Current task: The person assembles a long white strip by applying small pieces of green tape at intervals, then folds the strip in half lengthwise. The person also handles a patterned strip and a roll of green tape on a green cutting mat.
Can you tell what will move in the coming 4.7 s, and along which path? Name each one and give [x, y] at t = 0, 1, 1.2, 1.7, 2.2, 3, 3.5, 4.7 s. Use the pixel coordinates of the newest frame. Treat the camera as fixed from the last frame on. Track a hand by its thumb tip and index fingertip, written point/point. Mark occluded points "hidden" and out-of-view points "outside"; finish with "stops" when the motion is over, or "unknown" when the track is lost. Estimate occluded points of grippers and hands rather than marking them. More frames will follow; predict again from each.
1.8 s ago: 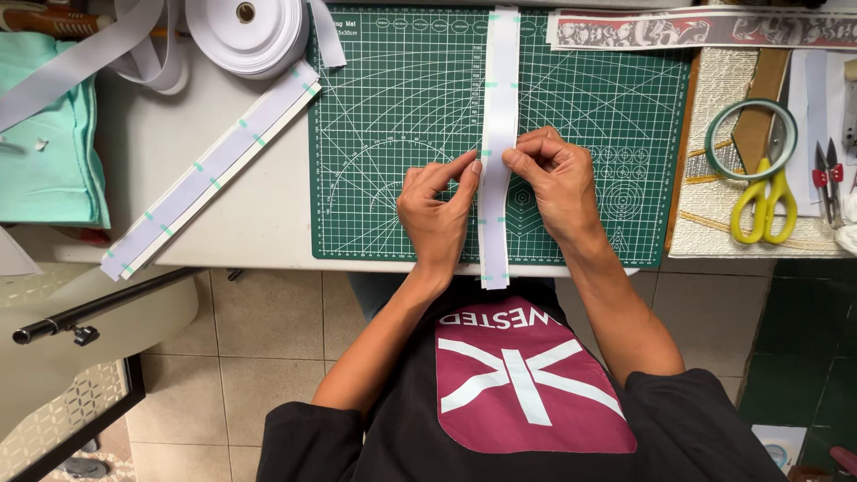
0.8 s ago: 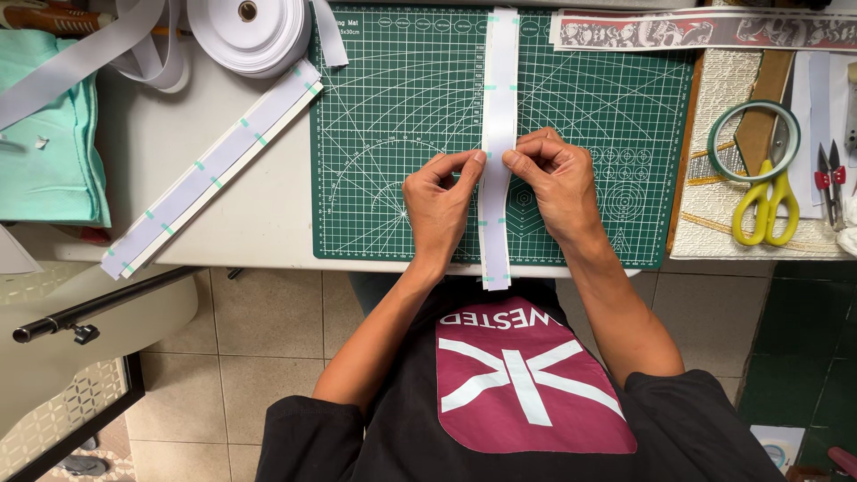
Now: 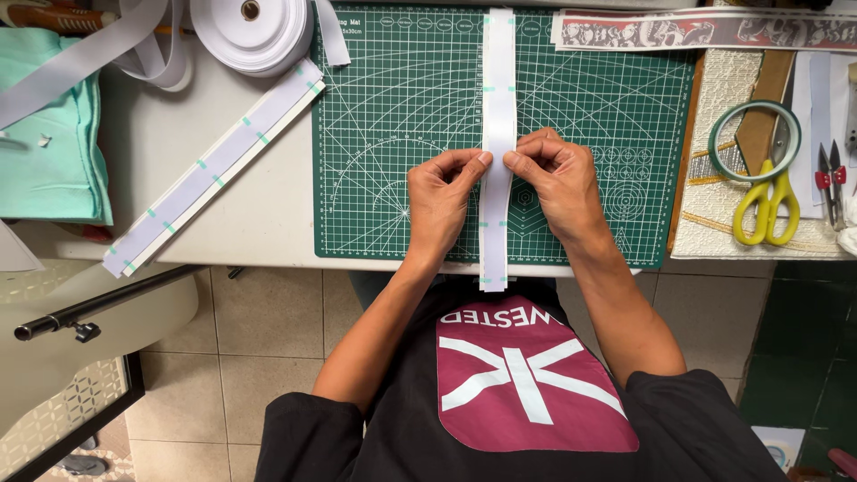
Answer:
white ribbon strip with green tape tabs: [498, 150] [473, 150] [457, 149] [451, 96] [500, 136] [439, 172] [444, 176] [449, 160]
left hand: [488, 157]/[489, 154] [458, 160]/[465, 160] [443, 167]/[452, 160] [467, 134]/[473, 127] [449, 127]/[489, 124] [292, 202]/[260, 178] [487, 207]/[507, 207] [515, 180]/[516, 175]
right hand: [507, 158]/[506, 160] [484, 190]/[488, 147] [470, 186]/[475, 147] [514, 167]/[528, 97] [577, 203]/[581, 130] [518, 197]/[513, 137] [531, 203]/[521, 144] [535, 175]/[536, 166]

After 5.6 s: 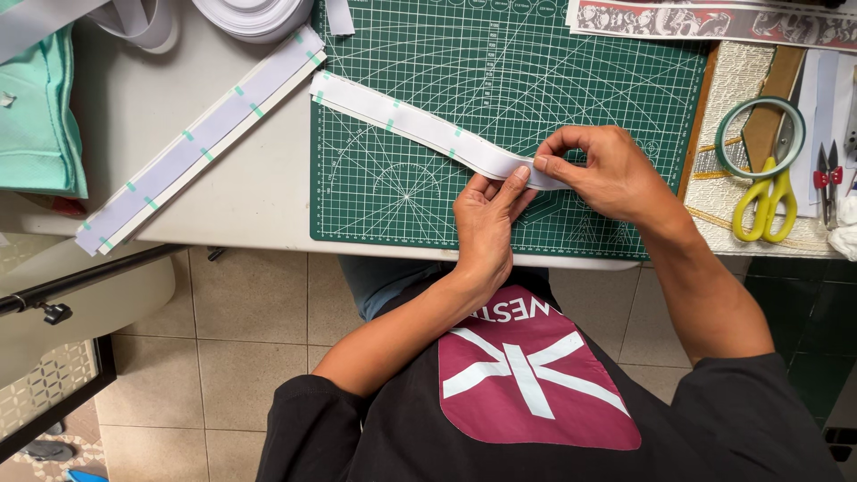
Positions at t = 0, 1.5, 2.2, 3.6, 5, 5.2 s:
white ribbon strip with green tape tabs: [458, 143] [450, 133] [474, 143] [491, 156] [493, 164] [498, 166]
left hand: [521, 170]/[523, 165] [544, 142]/[548, 110] [542, 131]/[543, 125] [551, 136]/[552, 133] [580, 109]/[581, 100] [593, 108]/[594, 103]
right hand: [538, 162]/[538, 159] [552, 158]/[549, 148] [592, 141]/[604, 130] [571, 164]/[562, 159] [536, 164]/[532, 168] [537, 167]/[535, 166]

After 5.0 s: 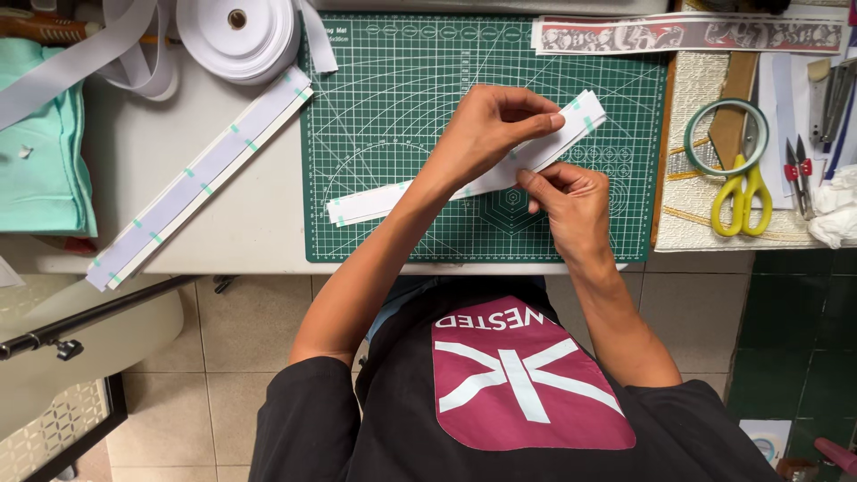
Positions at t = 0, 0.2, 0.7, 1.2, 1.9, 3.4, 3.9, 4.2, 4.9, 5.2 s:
left hand: [555, 122]/[557, 114] [567, 121]/[569, 116] [574, 125]/[575, 120] [575, 147]/[571, 136] [575, 130]/[577, 126] [572, 121]/[571, 124] [574, 126]/[574, 125] [577, 130]/[575, 132] [573, 132]/[574, 126] [574, 128]/[578, 121]
right hand: [521, 177]/[518, 181] [522, 179]/[520, 179] [600, 137]/[596, 131] [595, 131]/[595, 131] [587, 138]/[586, 136] [597, 140]/[590, 133] [591, 140]/[587, 138] stops

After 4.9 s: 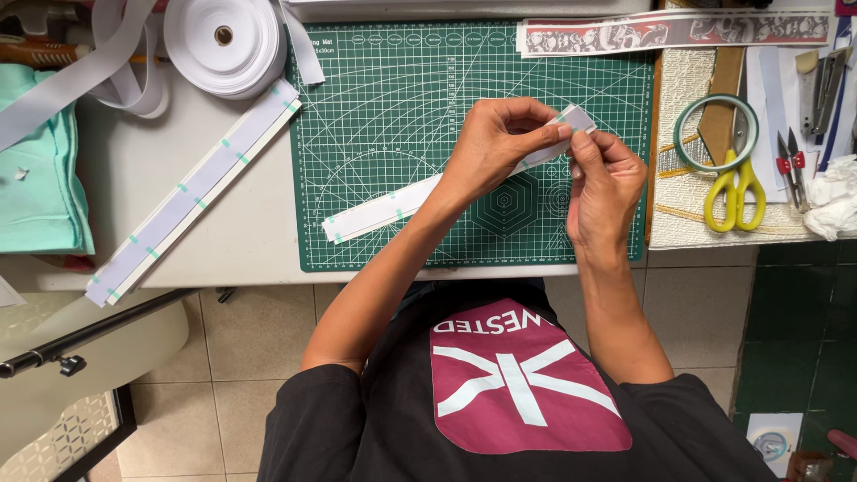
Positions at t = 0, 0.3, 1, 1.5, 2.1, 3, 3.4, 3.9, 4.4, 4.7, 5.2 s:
white ribbon strip with green tape tabs: [463, 181] [464, 181] [460, 184] [459, 184] [465, 182] [484, 164] [492, 150] [500, 124] [579, 69] [522, 109] [438, 158]
left hand: [564, 133]/[565, 126] [564, 128]/[568, 121] [558, 128]/[556, 104] [557, 127]/[559, 108] [563, 130]/[557, 123] [598, 111]/[591, 106] [617, 92]/[606, 78] [501, 42]/[524, 120] [441, 89]/[458, 148] [413, 180]/[418, 162] [381, 186]/[359, 159]
right hand: [580, 139]/[578, 135] [580, 138]/[577, 136] [579, 138]/[580, 136] [577, 139]/[576, 136] [577, 141]/[577, 139] [610, 117]/[611, 129] [615, 99]/[614, 94] [624, 34]/[625, 45] outside [662, 31]/[672, 24] [593, 140]/[605, 111]

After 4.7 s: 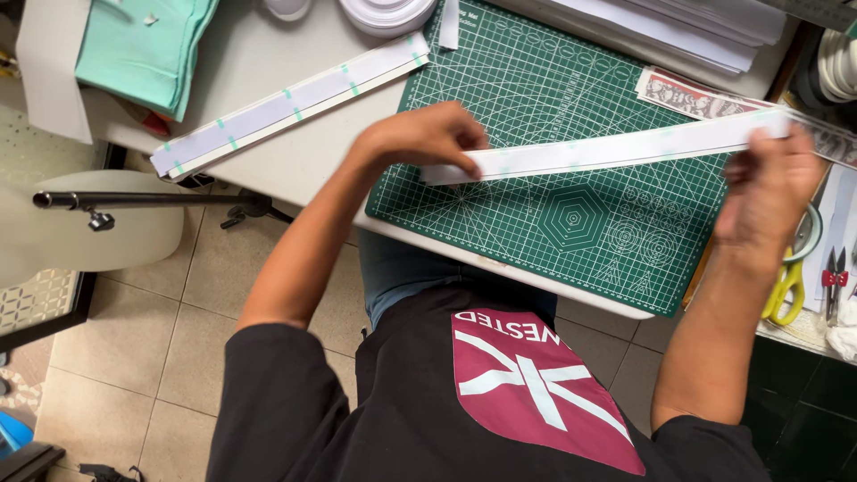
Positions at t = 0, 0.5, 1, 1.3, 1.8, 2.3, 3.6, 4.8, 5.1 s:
white ribbon strip with green tape tabs: [603, 153] [526, 158] [519, 167] [526, 164] [529, 163] [528, 161] [522, 157] [516, 162] [518, 164]
left hand: [479, 179]/[486, 166] [450, 173]/[442, 140] [548, 246]/[531, 166] [550, 241]/[520, 160] outside outside [409, 138]/[415, 111] [382, 152]/[377, 122] [391, 148]/[384, 120]
right hand: [754, 130]/[764, 128] [652, 205]/[673, 183] [587, 221]/[630, 170] [582, 218]/[626, 163] [564, 213]/[588, 160] [597, 200]/[617, 157] [637, 196]/[652, 161] [630, 216]/[644, 185] [635, 214]/[653, 191]

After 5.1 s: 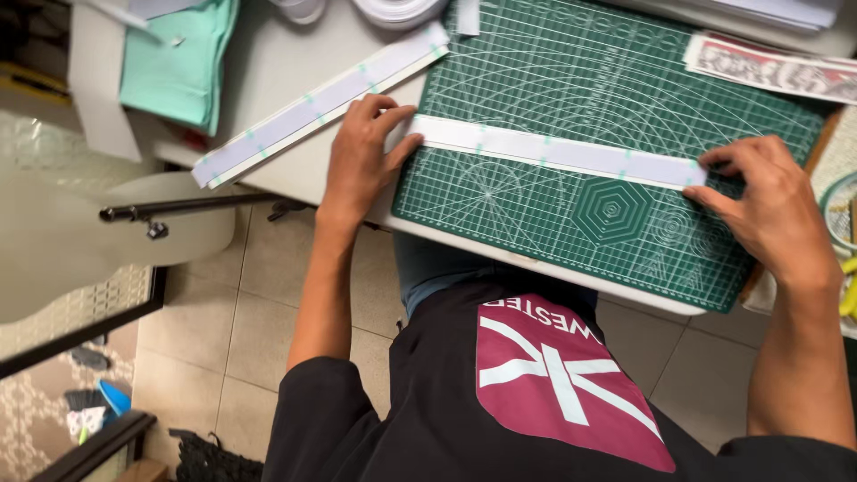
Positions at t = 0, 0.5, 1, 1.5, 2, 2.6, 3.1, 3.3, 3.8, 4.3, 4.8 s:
white ribbon strip with green tape tabs: [549, 151] [551, 159] [542, 130] [319, 103] [309, 107] [323, 104] [322, 111] stops
red and gray patterned paper strip: [810, 76] [810, 76] [810, 76] [810, 76] [810, 76] [810, 76] [810, 76] [810, 76] [810, 76] outside outside
left hand: [417, 139]/[409, 110] [410, 143]/[399, 131] [399, 117]/[396, 105] [230, 134]/[212, 123] [228, 148]/[200, 144] [368, 113]/[334, 58] [385, 89]/[352, 43] [574, 50]/[572, 35] [627, 43]/[618, 37] [649, 33]/[640, 28] [652, 24]/[643, 22]
right hand: [688, 193]/[710, 166] [681, 197]/[706, 172] [716, 151]/[714, 139] [489, 25]/outside [456, 13]/outside [558, 110]/[559, 93] [627, 88]/[634, 73] [621, 88]/[627, 74] [646, 89]/[655, 75] [808, 106]/[826, 88] [837, 90]/[826, 86]

